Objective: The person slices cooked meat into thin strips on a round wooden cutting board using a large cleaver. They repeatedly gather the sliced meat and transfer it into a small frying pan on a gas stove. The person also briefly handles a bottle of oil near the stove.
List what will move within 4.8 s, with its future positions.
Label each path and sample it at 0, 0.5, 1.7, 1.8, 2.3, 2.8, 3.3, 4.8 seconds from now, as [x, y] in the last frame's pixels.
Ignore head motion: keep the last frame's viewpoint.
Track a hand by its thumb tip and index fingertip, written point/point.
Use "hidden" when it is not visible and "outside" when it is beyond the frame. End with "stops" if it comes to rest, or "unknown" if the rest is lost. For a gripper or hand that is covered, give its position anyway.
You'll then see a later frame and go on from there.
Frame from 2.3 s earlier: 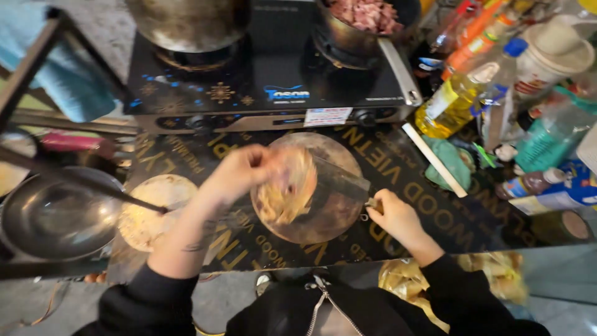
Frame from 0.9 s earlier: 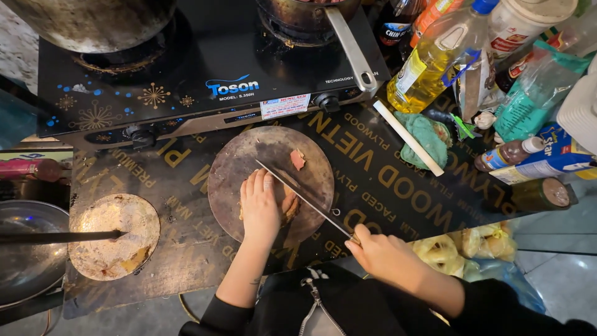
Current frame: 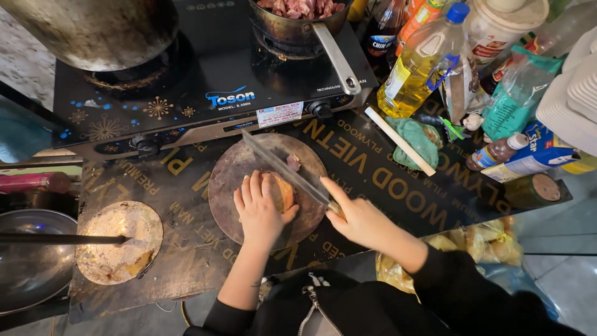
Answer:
large cleaver with wooden handle: [294, 175] [303, 200] [294, 192] [304, 197] [273, 178] [282, 172] [257, 169] [261, 163]
left hand: [295, 213]/[267, 177] [291, 199]/[265, 174] [290, 202]/[264, 174] [291, 202]/[264, 172] [293, 210]/[264, 178] stops
right hand: [331, 217]/[321, 182] [355, 247]/[328, 223] [341, 234]/[316, 213] [347, 241]/[324, 219] [327, 220]/[298, 197] [317, 205]/[298, 179] [303, 206]/[279, 182] [311, 204]/[286, 180]

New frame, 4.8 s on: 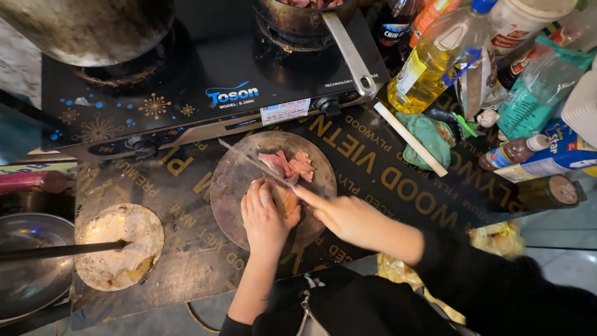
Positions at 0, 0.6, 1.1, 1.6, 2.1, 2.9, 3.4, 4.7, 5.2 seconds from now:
large cleaver with wooden handle: [266, 169] [281, 183] [256, 177] [274, 177] [294, 203] [271, 172] [249, 179] [292, 197] [276, 183]
right hand: [320, 213]/[293, 187] [330, 224]/[308, 199] [308, 216]/[281, 192] [322, 216]/[299, 189] [362, 246]/[327, 225] [325, 211]/[299, 188] [304, 212]/[277, 188] [344, 231]/[315, 206] [328, 216]/[305, 191]

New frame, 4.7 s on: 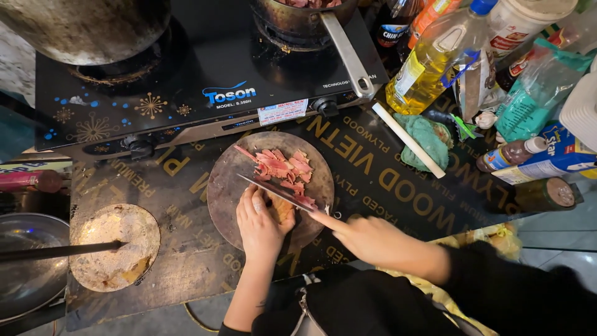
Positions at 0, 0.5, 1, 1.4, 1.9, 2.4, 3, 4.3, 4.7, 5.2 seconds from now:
large cleaver with wooden handle: [287, 198] [271, 183] [285, 204] [263, 189] [269, 180] [301, 186] [322, 167] [328, 204] [317, 199] outside
chunk of cooked meat: [275, 208] [277, 209] [277, 215] [275, 212] [278, 210] [250, 210] [255, 214] stops
bunch of pink meat slices: [285, 170] [285, 170] [285, 170] [285, 170] [285, 170] [285, 170] [285, 170] [301, 168] [285, 158] outside
left hand: [290, 212]/[261, 191] [290, 213]/[262, 193] [291, 213]/[260, 194] [290, 213]/[260, 193] [292, 216]/[261, 189] [259, 225]/[240, 179] [338, 232]/[341, 225] [313, 170]/[285, 151] [294, 155]/[283, 141] outside
right hand: [339, 231]/[310, 206] [323, 216]/[300, 191] [345, 238]/[315, 217] [316, 223]/[289, 198] [321, 219]/[300, 193] [339, 217]/[320, 188] [364, 191]/[344, 166] [342, 246]/[343, 213] [332, 242]/[324, 203] [394, 57]/outside

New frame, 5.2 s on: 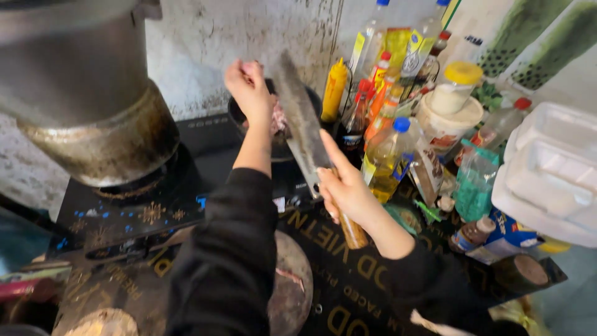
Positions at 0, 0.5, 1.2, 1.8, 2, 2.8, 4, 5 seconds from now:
large cleaver with wooden handle: [305, 135] [379, 147] [380, 199] [419, 213] [426, 220] [290, 276] [238, 267] [235, 269]
chunk of cooked meat: [227, 305] [227, 305] [227, 305] [227, 305] [227, 305] [225, 297] [244, 293] [241, 299]
thin strip of meat: [290, 278] [290, 278] [278, 264] [275, 136] [273, 98] hidden hidden hidden
left hand: [245, 65]/[249, 81] [256, 77]/[262, 73] [281, 286]/[291, 268] [274, 129]/[268, 138] [263, 96]/[270, 89] [249, 297]/[210, 286] [248, 286]/[239, 272] [250, 288]/[240, 274]
right hand: [320, 172]/[323, 130] [398, 223]/[413, 177] [399, 272]/[411, 229] [438, 289]/[451, 241] [444, 296]/[457, 249] [325, 324]/[315, 285] [277, 304]/[255, 280] [275, 307]/[256, 281]

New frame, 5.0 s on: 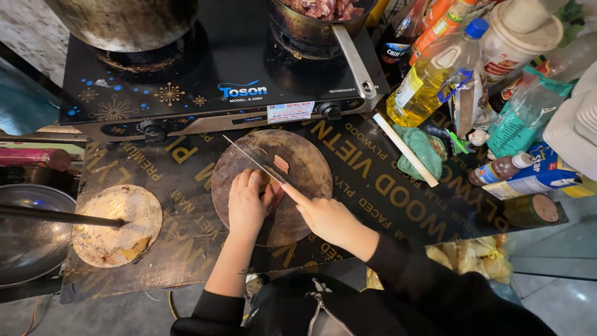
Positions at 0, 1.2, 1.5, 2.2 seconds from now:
large cleaver with wooden handle: [263, 165] [292, 187] [277, 166] [281, 180]
right hand: [300, 206]/[283, 179] [335, 233]/[315, 206] [318, 204]/[300, 177] [325, 219]/[304, 193]

